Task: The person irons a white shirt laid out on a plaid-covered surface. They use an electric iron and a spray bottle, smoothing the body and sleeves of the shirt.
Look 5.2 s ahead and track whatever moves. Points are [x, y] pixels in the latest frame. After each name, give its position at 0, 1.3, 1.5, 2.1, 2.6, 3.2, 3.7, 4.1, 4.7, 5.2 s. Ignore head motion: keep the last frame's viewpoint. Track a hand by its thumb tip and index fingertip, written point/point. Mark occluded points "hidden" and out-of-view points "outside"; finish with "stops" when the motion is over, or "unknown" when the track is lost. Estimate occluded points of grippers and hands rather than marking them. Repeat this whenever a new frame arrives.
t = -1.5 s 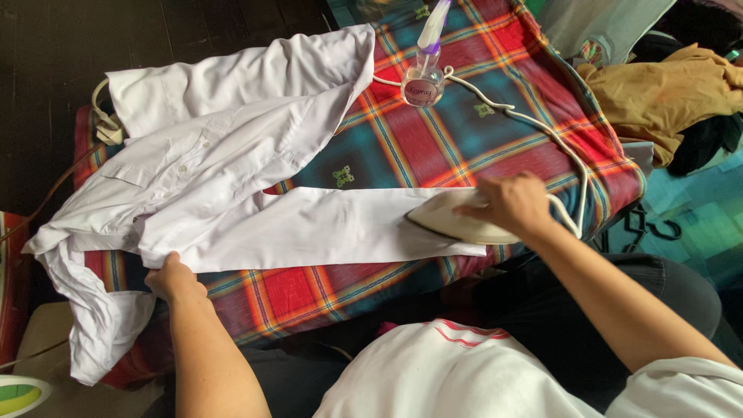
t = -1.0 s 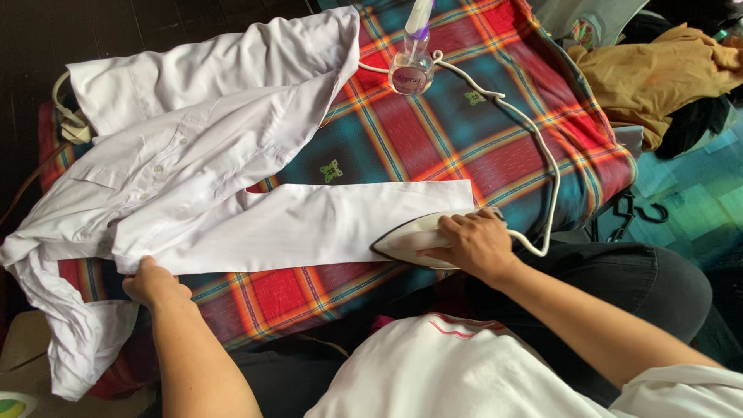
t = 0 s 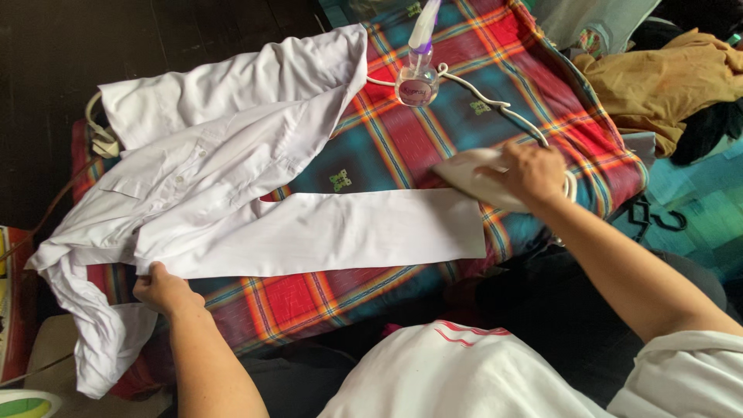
white long-sleeved shirt: [215, 176] [215, 182] [215, 201] [236, 263] [223, 206] [229, 218] [232, 208] stops
cream electric iron: [497, 180] [538, 153] stops
left hand: [155, 263]/[151, 266] [155, 252]/[155, 237] [60, 290]/[36, 288] [40, 249]/[30, 235] [173, 195]/[170, 194] [195, 196]/[178, 185] [390, 237]/[393, 227] [393, 249]/[401, 240] [435, 217]/[432, 197] [347, 179]/[340, 177]
right hand: [475, 177]/[507, 154] [653, 217]/[647, 210] [638, 229]/[629, 223] [561, 215]/[555, 208] [506, 175]/[505, 177] [532, 137]/[541, 124] [485, 208]/[480, 200] [494, 217]/[487, 213] [461, 199]/[477, 166] [463, 164]/[456, 157]

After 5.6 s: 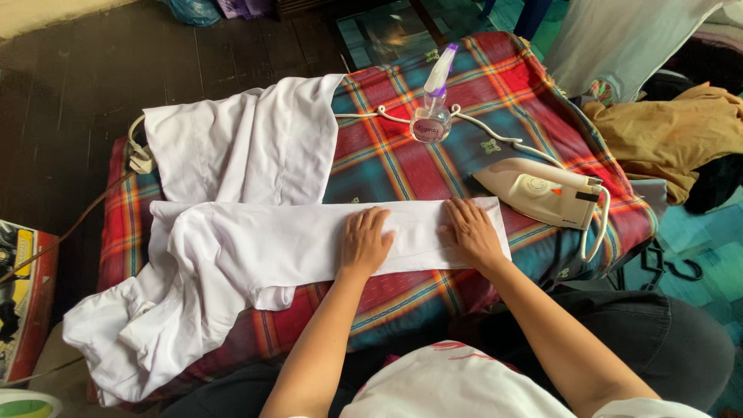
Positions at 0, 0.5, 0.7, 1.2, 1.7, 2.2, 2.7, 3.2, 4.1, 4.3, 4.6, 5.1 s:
cream electric iron: [540, 193] [540, 193] [540, 193] [540, 193] [540, 193] [540, 193] [540, 193] [540, 193] [488, 269] [514, 256] [494, 259] [438, 266]
clear spray bottle with purple and white nozzle: [432, 110] [432, 110] [432, 110] [435, 122] [382, 256] [494, 259] [493, 185] [432, 141] stops
left hand: [390, 230]/[381, 208] [392, 236]/[374, 204] [400, 241]/[379, 209] [459, 335]/[448, 286] [481, 361]/[493, 343] [462, 342]/[469, 323] [434, 336]/[416, 288] [428, 326]/[410, 280] [399, 308]/[367, 273] [392, 308]/[356, 274] [391, 307]/[355, 274] [383, 303]/[350, 274]
right hand: [449, 225]/[454, 200] [452, 232]/[472, 201] [453, 209]/[473, 176] [429, 101]/[449, 74] [337, 236]/[333, 229] [450, 241]/[447, 239] [474, 156]/[485, 131] [473, 153]/[503, 116] [494, 271]/[517, 250] [523, 265]/[544, 242] [504, 267]/[526, 245] [448, 274]/[475, 253]

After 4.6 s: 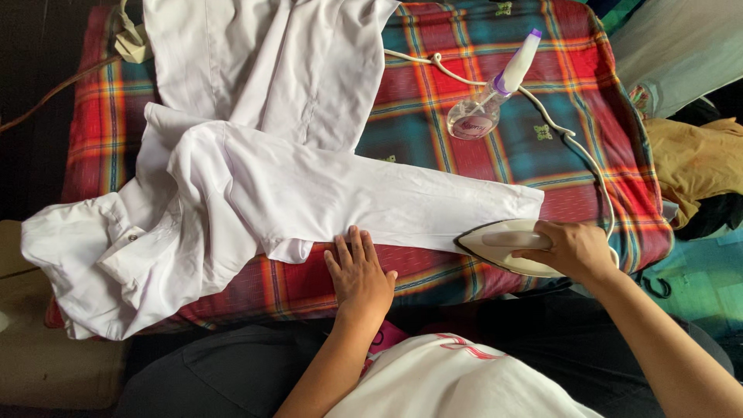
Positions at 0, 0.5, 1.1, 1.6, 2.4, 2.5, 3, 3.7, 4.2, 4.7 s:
cream electric iron: [522, 247] [472, 244] [416, 226] [428, 182] [474, 184] [471, 198] [514, 222] [506, 249] [520, 200] [488, 187]
left hand: [394, 273]/[361, 232] [385, 267]/[355, 230] [361, 254]/[345, 222] [361, 256]/[348, 225] [361, 260]/[349, 228] [361, 260]/[349, 228] [387, 263]/[375, 231] [418, 285]/[414, 241] [416, 284]/[410, 239] [416, 284]/[403, 237]
right hand: [515, 255]/[541, 238] [463, 251]/[493, 236] [401, 227]/[437, 218] [408, 174]/[440, 167] [452, 179]/[485, 171] [454, 199]/[485, 189] [495, 218]/[529, 214] [489, 255]/[521, 244] [506, 197]/[533, 185] [465, 186]/[495, 174]

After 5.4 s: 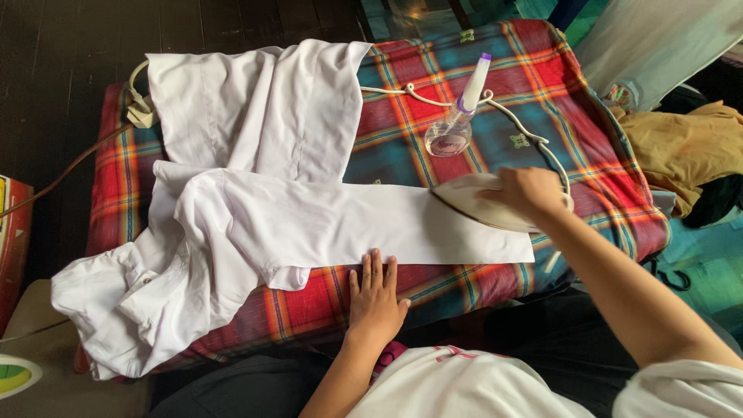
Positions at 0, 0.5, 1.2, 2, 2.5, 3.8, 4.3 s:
white long-sleeved shirt: [246, 195] [246, 195] [246, 195] [246, 195] [246, 195] [269, 222] [265, 211]
cream electric iron: [493, 202] [440, 244] [396, 260] [399, 209] [442, 252] [555, 171] [555, 171]
left hand: [407, 301]/[389, 256] [386, 295]/[345, 261] [366, 292]/[338, 294] [368, 301]/[343, 313] [363, 293]/[337, 292] [452, 325]/[457, 294] [306, 221]/[302, 215]
right hand: [475, 200]/[506, 185] [427, 248]/[452, 228] [377, 263]/[406, 244] [379, 209]/[409, 193] [424, 250]/[455, 237] [626, 218]/[630, 210] [617, 227]/[618, 220]

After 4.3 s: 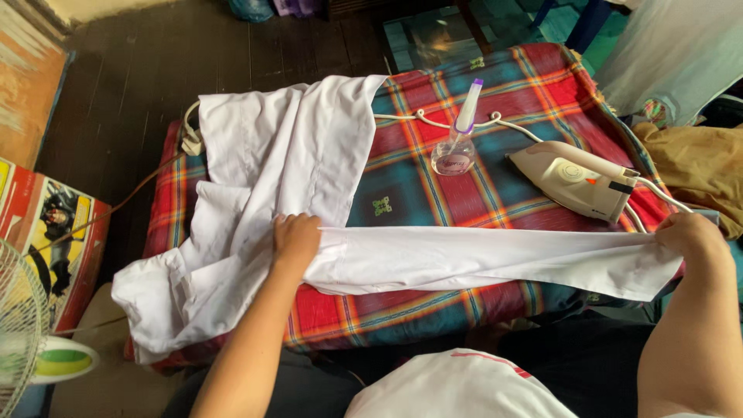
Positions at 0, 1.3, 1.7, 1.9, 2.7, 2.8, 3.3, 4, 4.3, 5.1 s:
white long-sleeved shirt: [284, 221] [319, 204] [316, 209] [316, 208] [288, 204] [285, 203] [285, 200] [294, 199] [296, 202] [308, 205]
cream electric iron: [575, 180] [525, 214] [426, 241] [415, 211] [400, 250] [404, 232] [399, 194] [398, 185] [380, 238] [409, 206]
left hand: [322, 230]/[318, 225] [330, 160]/[328, 163] [331, 157]/[329, 160] [334, 161]/[332, 163] [335, 173]/[331, 168] [333, 173]/[331, 169] [328, 177]/[324, 165] [272, 194]/[268, 185] [244, 189]/[236, 181] [234, 218]/[216, 208]
right hand: [651, 236]/[653, 228] [507, 206]/[532, 195] [408, 240]/[436, 226] [396, 206]/[423, 190] [385, 245]/[415, 238] [387, 226]/[418, 219] [383, 186]/[410, 177] [386, 175]/[414, 171] [371, 234]/[402, 227] [397, 195]/[429, 189]

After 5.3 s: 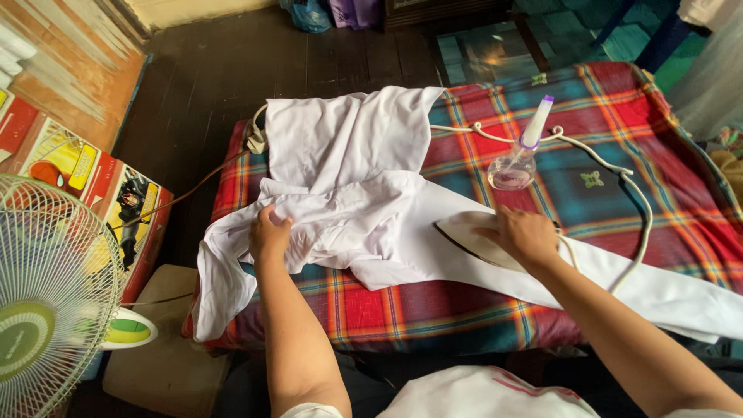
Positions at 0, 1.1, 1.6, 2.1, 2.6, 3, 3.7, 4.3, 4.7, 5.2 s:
white long-sleeved shirt: [354, 209] [365, 212] [392, 215] [417, 232] [429, 234] [393, 180] [335, 178] [342, 192] [327, 202] [329, 189]
cream electric iron: [493, 240] [640, 211] stops
left hand: [291, 219]/[270, 206] [242, 247]/[218, 237] [372, 253]/[374, 255] [414, 217]/[424, 210] [406, 221]/[408, 223] [195, 88]/[199, 88] [177, 107]/[197, 109] [239, 223]/[247, 229] [249, 233]/[248, 267] [243, 213]/[251, 216]
right hand: [476, 231]/[506, 217] [554, 239]/[557, 230] [492, 249]/[465, 262] [500, 326]/[488, 317] [560, 376]/[545, 354] [512, 292]/[503, 244] [580, 206]/[584, 194] [570, 274]/[553, 254] [595, 264]/[609, 264] [645, 215]/[646, 219]

